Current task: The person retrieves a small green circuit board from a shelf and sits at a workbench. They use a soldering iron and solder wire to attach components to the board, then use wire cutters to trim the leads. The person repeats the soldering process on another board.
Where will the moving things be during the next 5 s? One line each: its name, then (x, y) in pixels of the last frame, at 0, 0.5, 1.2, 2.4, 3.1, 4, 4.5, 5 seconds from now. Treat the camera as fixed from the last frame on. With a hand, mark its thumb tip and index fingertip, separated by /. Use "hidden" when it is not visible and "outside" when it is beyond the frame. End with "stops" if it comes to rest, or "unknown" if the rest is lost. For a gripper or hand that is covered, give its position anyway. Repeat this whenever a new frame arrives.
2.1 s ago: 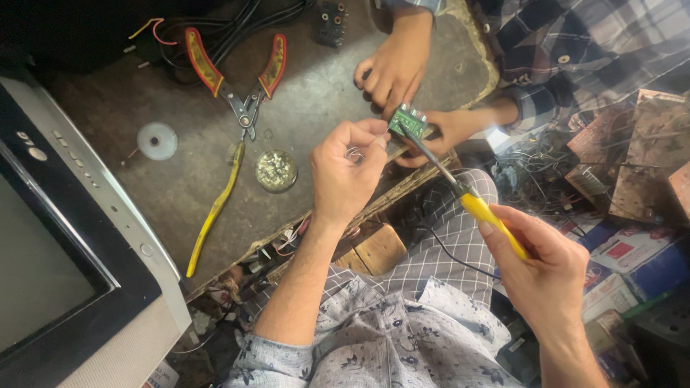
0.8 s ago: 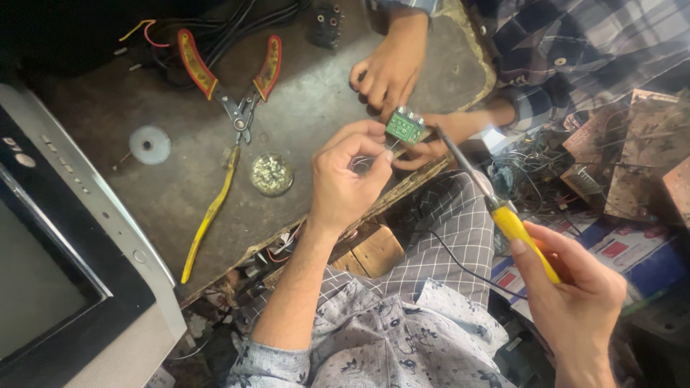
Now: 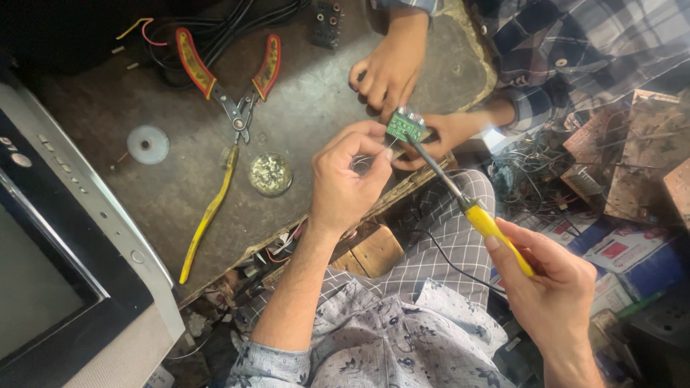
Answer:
yellow-handled soldering iron: (477, 214) (477, 214) (527, 208) (552, 163) (529, 152) (532, 147) (531, 146) (548, 145)
coiled solder wire: (362, 164) (364, 163) (361, 162) (379, 170) (379, 170) (382, 165) stops
left hand: (387, 152)/(382, 151) (388, 152)/(383, 150) (386, 144)/(381, 143) (402, 156)/(394, 156) (402, 156)/(396, 155) (404, 151)/(398, 151) (399, 154)/(393, 154) (406, 155)/(401, 151)
right hand: (493, 242)/(501, 219) (495, 243)/(501, 221) (541, 239)/(554, 219) (576, 178)/(592, 167) (551, 164)/(564, 152) (555, 159)/(568, 145) (555, 160)/(568, 144) (575, 158)/(590, 143)

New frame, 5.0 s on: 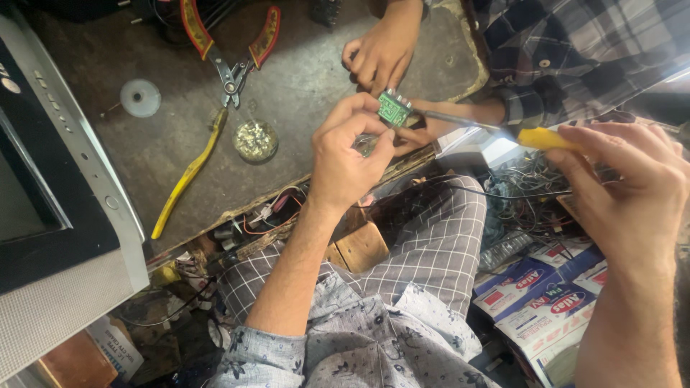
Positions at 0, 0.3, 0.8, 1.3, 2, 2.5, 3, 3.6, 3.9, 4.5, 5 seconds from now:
yellow-handled soldering iron: (528, 137) (517, 138) (518, 130) (518, 129) (518, 132) (516, 136) (566, 169) (564, 264) (471, 254) hidden hidden
small green circuit board: (394, 109) (394, 109) (394, 109) (394, 109) (394, 109) (394, 109) (394, 109) (394, 109) (394, 109) (382, 166) (275, 221)
coiled solder wire: (365, 143) (367, 143) (368, 142) (367, 143) (363, 142) (362, 142) (321, 142) (261, 90) stops
left hand: (389, 135)/(384, 130) (389, 135)/(384, 130) (390, 135)/(387, 130) (388, 134)/(383, 130) (384, 133)/(378, 132) (384, 133)/(378, 131) (342, 127)/(335, 126) (363, 104)/(360, 106) (386, 94)/(384, 100) (363, 168)/(370, 176) (254, 241)/(263, 240)
right hand: (554, 152)/(569, 136) (541, 151)/(554, 134) (545, 146)/(553, 124) (544, 143)/(554, 122) (541, 144)/(554, 126) (538, 151)/(551, 133) (577, 185)/(596, 172) (548, 278)/(555, 264) (463, 269)/(455, 256) (370, 168)/(366, 154) (333, 142)/(323, 133)

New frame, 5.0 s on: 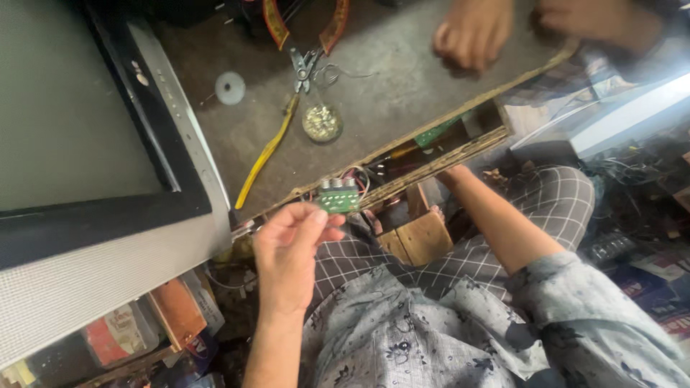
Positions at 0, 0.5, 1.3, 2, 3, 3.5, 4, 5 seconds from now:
small green circuit board: (339, 198) (336, 206) (365, 185) (394, 192) (395, 189) (394, 191) (392, 191) (418, 96)
left hand: (319, 216)/(326, 215) (316, 217)/(320, 220) (336, 211)/(330, 176) (379, 214)/(371, 174) (388, 221)/(376, 181) (388, 221)/(375, 183) (388, 222)/(376, 184) (357, 209)/(352, 193)
right hand: (398, 126)/(388, 117) (354, 152)/(349, 143) (445, 208)/(441, 177) (409, 214)/(404, 169) (408, 213)/(406, 169) (407, 215)/(404, 168) (405, 217)/(405, 167) (415, 115)/(423, 77)

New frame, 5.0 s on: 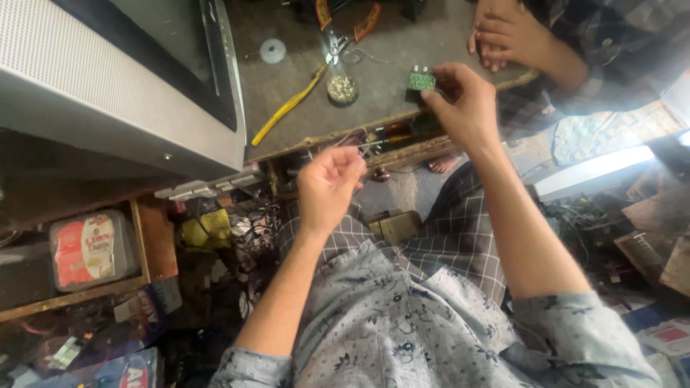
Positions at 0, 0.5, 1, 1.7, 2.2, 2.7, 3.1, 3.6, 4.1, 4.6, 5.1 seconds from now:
red-and-yellow wire cutters: (342, 37) (346, 34) (314, 29) (261, 22) (291, 60) (291, 60) (291, 60) (291, 60) (279, 49) (431, 194) (434, 222)
left hand: (359, 154)/(357, 143) (342, 0)/outside unknown
right hand: (418, 89)/(429, 61) (380, 34)/(380, 19) (346, 30)/(340, 21) (391, 13)/(389, 24) (471, 137)/(469, 138) (462, 156)/(457, 145) (466, 149)/(456, 153) (369, 126)/(365, 117) (298, 56)/(292, 47) (430, 201)/(431, 148) (417, 242)/(407, 201)

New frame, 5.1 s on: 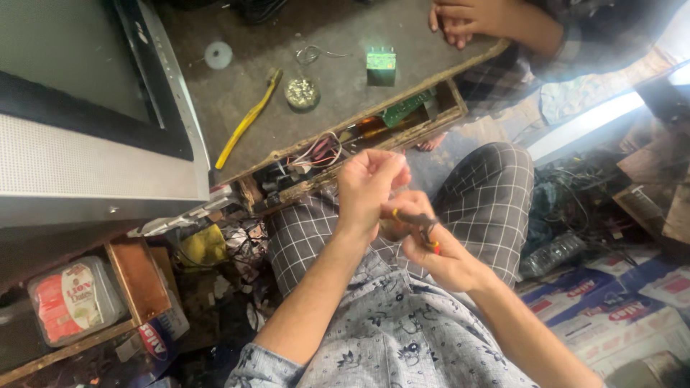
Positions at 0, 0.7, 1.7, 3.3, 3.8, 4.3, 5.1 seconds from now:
red-and-yellow wire cutters: (418, 223) (436, 172) (420, 183) (414, 194) (376, 63) (355, 58) (325, 50)
short thin red wire: hidden (377, 146) (390, 165) (392, 152) hidden hidden (347, 181)
left hand: (396, 156)/(393, 161) (370, 147)/(368, 150) (386, 165)/(385, 167) (390, 155)/(394, 162) (343, 169)/(351, 169) (293, 178)/(298, 175) (341, 179)/(348, 187)
right hand: (403, 248)/(387, 204) (423, 183)/(444, 138) (415, 198)/(420, 151) (422, 202)/(393, 194) (368, 87)/(376, 18) (295, 58)/(307, 17) (374, 201)/(384, 194)

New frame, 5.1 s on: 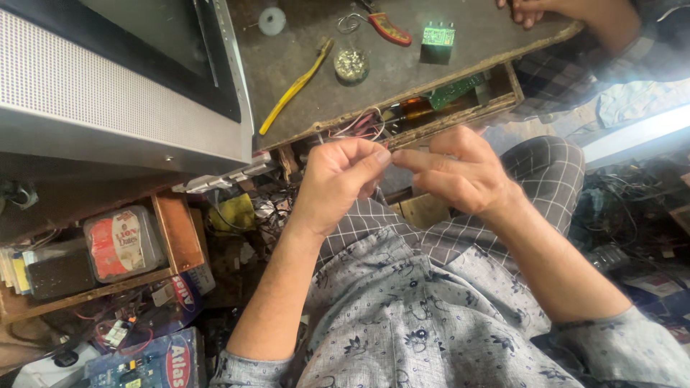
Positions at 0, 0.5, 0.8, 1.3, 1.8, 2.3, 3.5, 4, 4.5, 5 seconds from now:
red-and-yellow wire cutters: (379, 19) (379, 19) (379, 19) (379, 19) (379, 19) (379, 19) (381, 12) (390, 14) (517, 27) (480, 194)
short thin red wire: (390, 156) (397, 146) (401, 151) (403, 150) (401, 155) (410, 149) (344, 143) (334, 137) (361, 133) (447, 160)
left hand: (384, 154)/(390, 163) (392, 146)/(395, 149) (388, 148)/(395, 156) (396, 150)/(396, 155) (395, 154)/(398, 160) (409, 153)/(407, 140) (339, 150)/(339, 142) (327, 145)/(330, 138) (354, 141)/(357, 136) (439, 161)/(443, 162)
right hand: (415, 179)/(428, 172) (435, 137)/(455, 131) (415, 159)/(455, 166) (422, 148)/(447, 130) (415, 158)/(450, 154) (423, 147)/(450, 123) (373, 49)/outside (378, 42)/outside (565, 29)/(497, 2) (474, 212)/(498, 154)

